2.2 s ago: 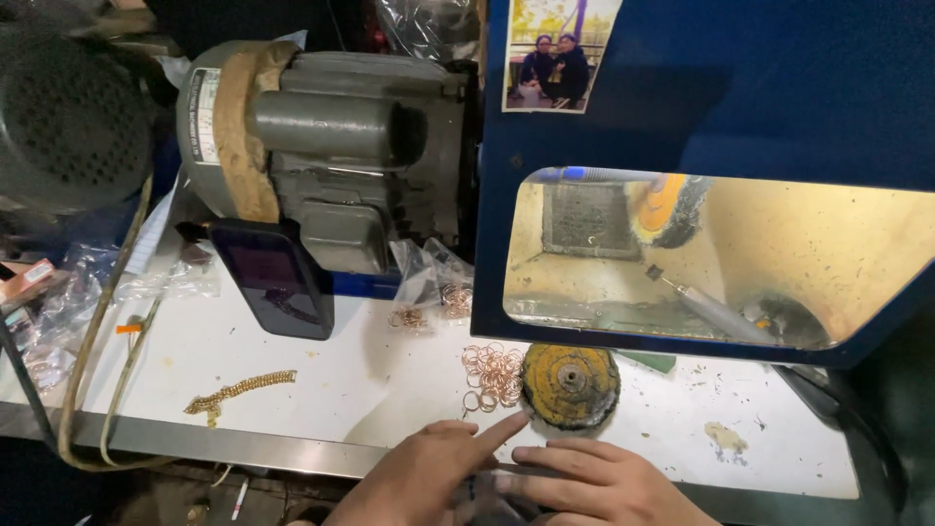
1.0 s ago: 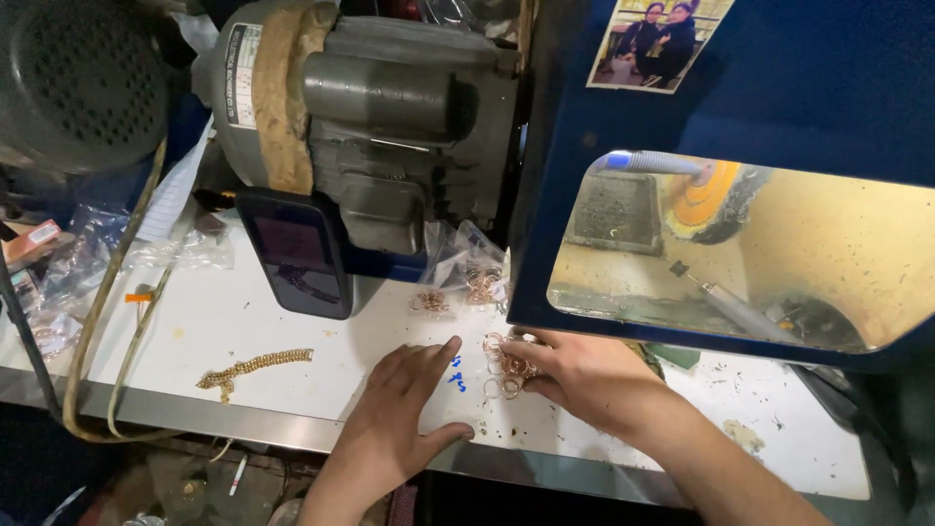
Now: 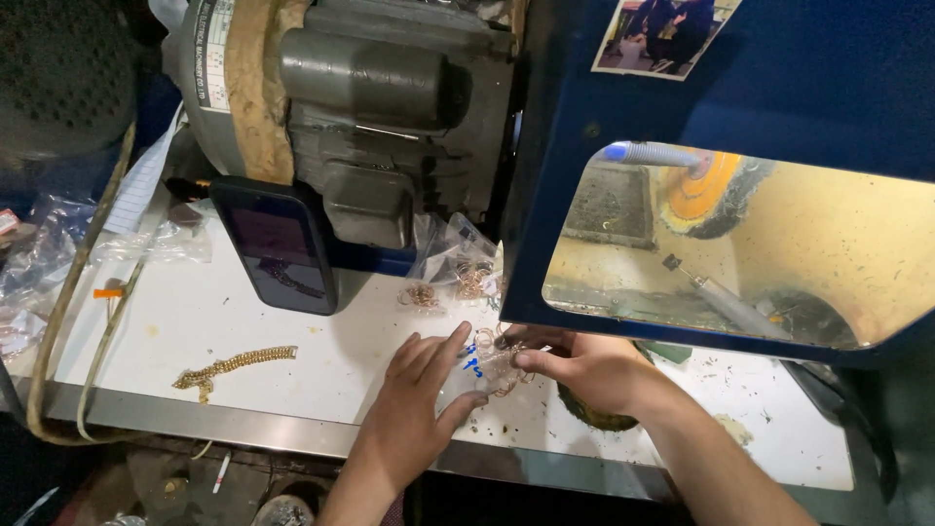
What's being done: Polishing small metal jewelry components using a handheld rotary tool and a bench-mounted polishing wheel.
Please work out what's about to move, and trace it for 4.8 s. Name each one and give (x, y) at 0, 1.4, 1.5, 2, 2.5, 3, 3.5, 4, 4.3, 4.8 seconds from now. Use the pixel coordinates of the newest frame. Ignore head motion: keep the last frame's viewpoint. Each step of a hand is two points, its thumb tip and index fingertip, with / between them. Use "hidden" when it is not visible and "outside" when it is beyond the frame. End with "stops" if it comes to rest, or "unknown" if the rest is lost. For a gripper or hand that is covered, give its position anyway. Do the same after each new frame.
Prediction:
worn yellow buffing wheel: (599, 394) (599, 394) (599, 394) (599, 394) (599, 394) (599, 394) (599, 394) (679, 393) stops
clear plastic bag with blue writing: (472, 365) (455, 379) (458, 372) (466, 366) (464, 374) (448, 379) (430, 375) (430, 376) (425, 378) (431, 374)
left hand: (479, 399)/(465, 329) (478, 395)/(462, 326) (480, 388)/(458, 318) (497, 380)/(471, 315) (469, 386)/(468, 314) (476, 382)/(457, 312) (450, 363)/(422, 302) (448, 371)/(417, 309) (453, 372)/(418, 307) (460, 372)/(426, 305)
right hand: (514, 351)/(508, 340) (526, 352)/(518, 344) (534, 344)/(527, 346) (503, 369)/(500, 350) (525, 368)/(487, 338) (563, 369)/(534, 374) (532, 445)/(518, 399) (551, 421)/(556, 347) (482, 427)/(489, 344) (512, 398)/(505, 342)

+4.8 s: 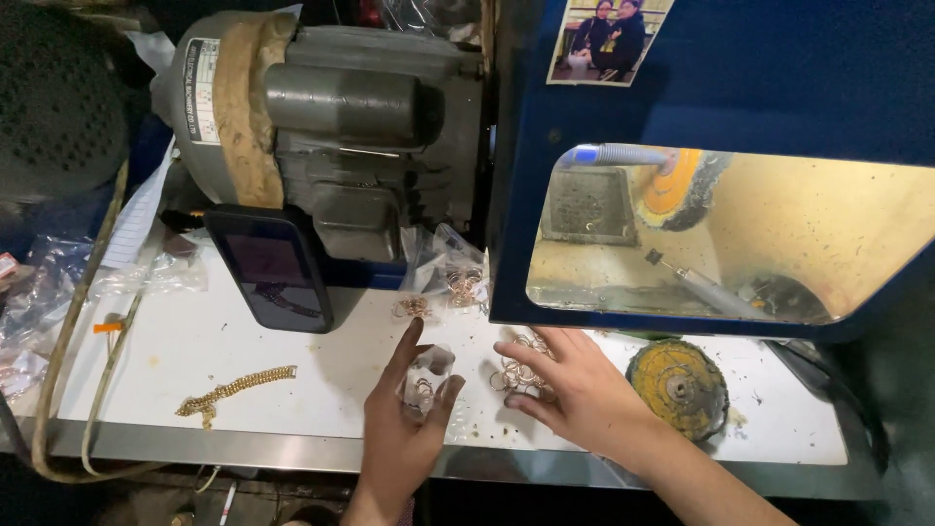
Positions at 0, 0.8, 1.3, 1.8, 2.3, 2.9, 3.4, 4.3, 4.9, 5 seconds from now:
clear plastic bag with blue writing: (430, 384) (484, 383) (496, 381) (493, 379) (449, 384) (440, 390) (475, 375) (496, 381) (494, 376) (490, 375)
large bunch of copper rings: (519, 368) (535, 372) (526, 371) (521, 370) (536, 371) (512, 375) (551, 367) (560, 369) (515, 373) (521, 373)
left hand: (457, 380)/(420, 318) (521, 416)/(502, 332) (522, 410)/(503, 337) (524, 403)/(502, 335) (475, 388)/(438, 310) (460, 388)/(430, 304) (487, 395)/(488, 322) (503, 406)/(502, 336) (491, 400)/(492, 332) (481, 402)/(488, 326)
right hand: (510, 402)/(499, 348) (545, 363)/(530, 354) (519, 352)/(521, 348) (522, 364)/(511, 349) (583, 392)/(571, 340) (499, 408)/(485, 375) (583, 396)/(522, 378) (549, 366)/(541, 357) (548, 367)/(527, 342) (571, 369)/(549, 343)

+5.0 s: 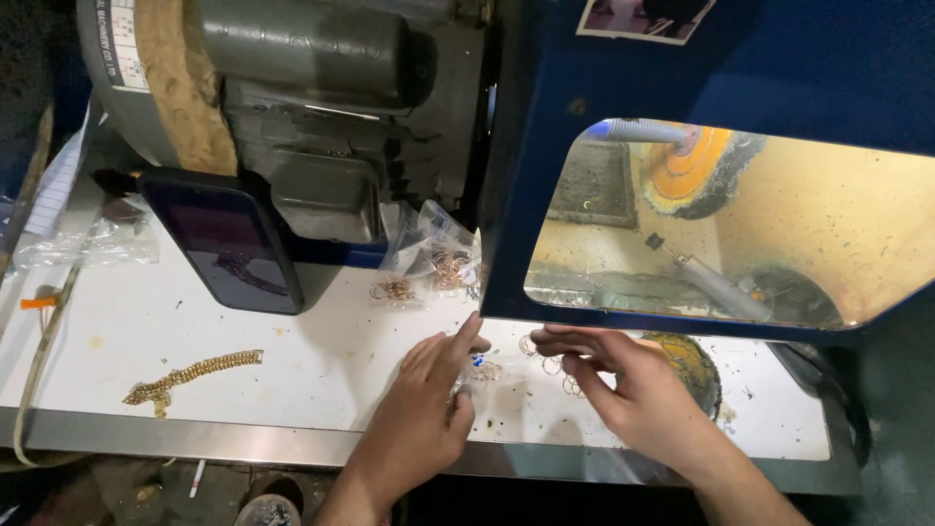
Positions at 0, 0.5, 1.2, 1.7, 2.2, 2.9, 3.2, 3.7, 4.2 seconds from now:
large bunch of copper rings: (511, 365) (520, 362) (525, 364) (524, 361) (481, 377) stops
left hand: (466, 394)/(478, 314) (467, 395)/(487, 323) (452, 403)/(497, 329) (453, 401)/(500, 332) (485, 396)/(488, 321) (480, 396)/(488, 320) (481, 396)/(488, 321) (470, 399)/(490, 320) (463, 400)/(492, 323)
right hand: (566, 364)/(543, 334) (561, 369)/(525, 345) (530, 379)/(520, 366) (523, 373)/(510, 360) (523, 386)/(505, 380) (544, 359)/(529, 344) (548, 370)/(540, 361) (526, 371)/(515, 353) (577, 377)/(581, 372)

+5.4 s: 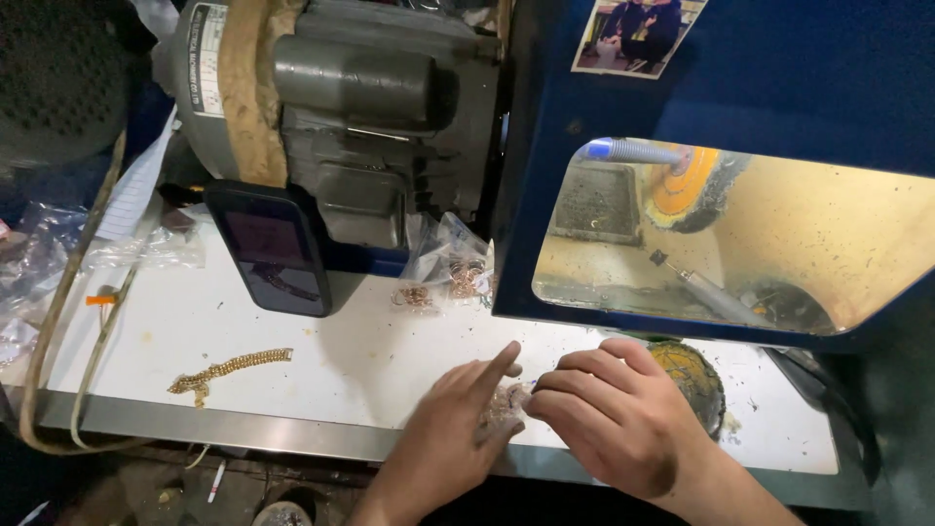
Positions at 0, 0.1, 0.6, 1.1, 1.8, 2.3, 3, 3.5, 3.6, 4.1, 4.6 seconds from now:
worn yellow buffing wheel: (678, 386) (678, 386) (678, 386) (678, 386) (693, 393) (743, 404) (600, 343) (655, 277) (704, 350) (723, 293) (609, 325)
green polishing compound bar: (650, 336) (650, 336) (650, 336) (650, 336) (650, 336) (650, 336) (565, 282) stops
clear plastic bag with blue writing: (504, 406) (509, 429) (512, 441) (375, 309) (394, 293) stops
large bunch of copper rings: (503, 408) (506, 431) (507, 444) (378, 324) (396, 303) stops
left hand: (524, 423)/(521, 342) (530, 432)/(532, 359) (535, 468)/(531, 399) (359, 322)/(353, 306) (435, 361)/(438, 342) (584, 394)/(574, 328) (542, 299)/(545, 281) (517, 305)/(527, 270) (519, 313)/(537, 274) (533, 311)/(543, 280) (514, 313)/(538, 284)
right hand: (533, 413)/(531, 405) (546, 437)/(542, 426) (552, 426)/(548, 423) (575, 437)/(565, 422) (710, 444)/(715, 434) (788, 453)/(782, 446) (630, 341)/(615, 321) (670, 292)/(692, 263) (737, 355)/(718, 340) (747, 312)/(751, 300) (627, 335)/(630, 323)

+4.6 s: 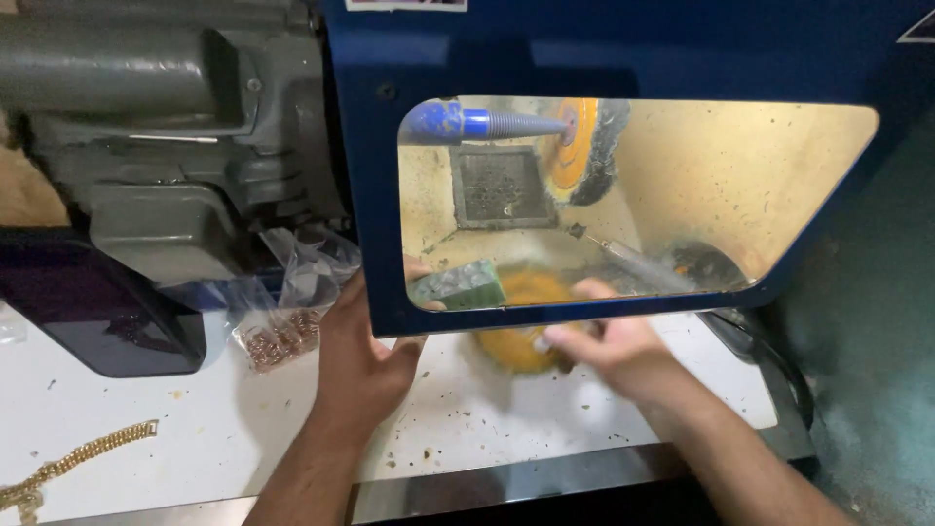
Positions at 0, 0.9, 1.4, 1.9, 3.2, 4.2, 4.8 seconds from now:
worn yellow buffing wheel: (529, 321) (585, 405) (646, 271) hidden hidden hidden hidden
green polishing compound bar: (456, 288) (461, 296) (481, 294) (507, 349) (542, 348) (530, 340) (532, 369)
left hand: (415, 329)/(435, 293) (440, 320)/(442, 284) (450, 318)/(445, 287) (498, 372)/(493, 327) unknown
right hand: (548, 329)/(551, 316) (615, 399)/(603, 369) (657, 299)/(676, 278) (787, 223)/(829, 192) (534, 354)/(523, 321) (536, 385)/(524, 333) (407, 336)/(413, 276)

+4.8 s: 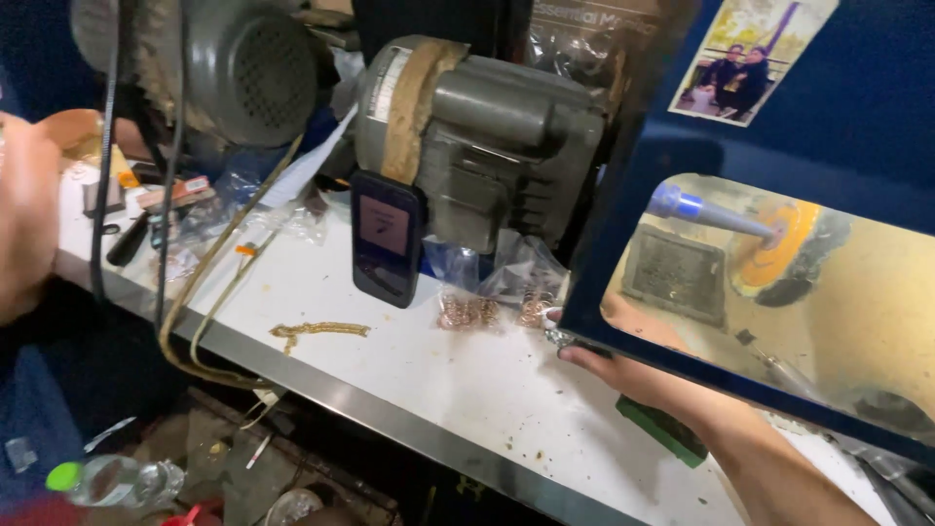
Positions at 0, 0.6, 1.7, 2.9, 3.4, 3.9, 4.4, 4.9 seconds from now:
clear plastic bag with blue writing: (541, 300) (636, 398) (788, 398) (747, 395) (741, 390) (729, 388) (820, 459) (827, 488)
small bunch of copper rings: (536, 310) (624, 396) (769, 462) (725, 468) (713, 462) (683, 469) (686, 478) (686, 478)
left hand: (84, 124)/(170, 148) (410, 461)/(418, 460) (658, 433)/(637, 421) (654, 446)/(647, 442) (651, 446)/(651, 440) (647, 448)/(654, 439) (653, 456)/(674, 435) (664, 446)/(691, 458)
right hand: (560, 350)/(579, 308) (629, 413)/(620, 401) (767, 521)/(786, 481) (749, 503)/(755, 503) (800, 508)/(799, 498) (713, 487)/(732, 446) (837, 513)/(876, 488) outside/(862, 522)

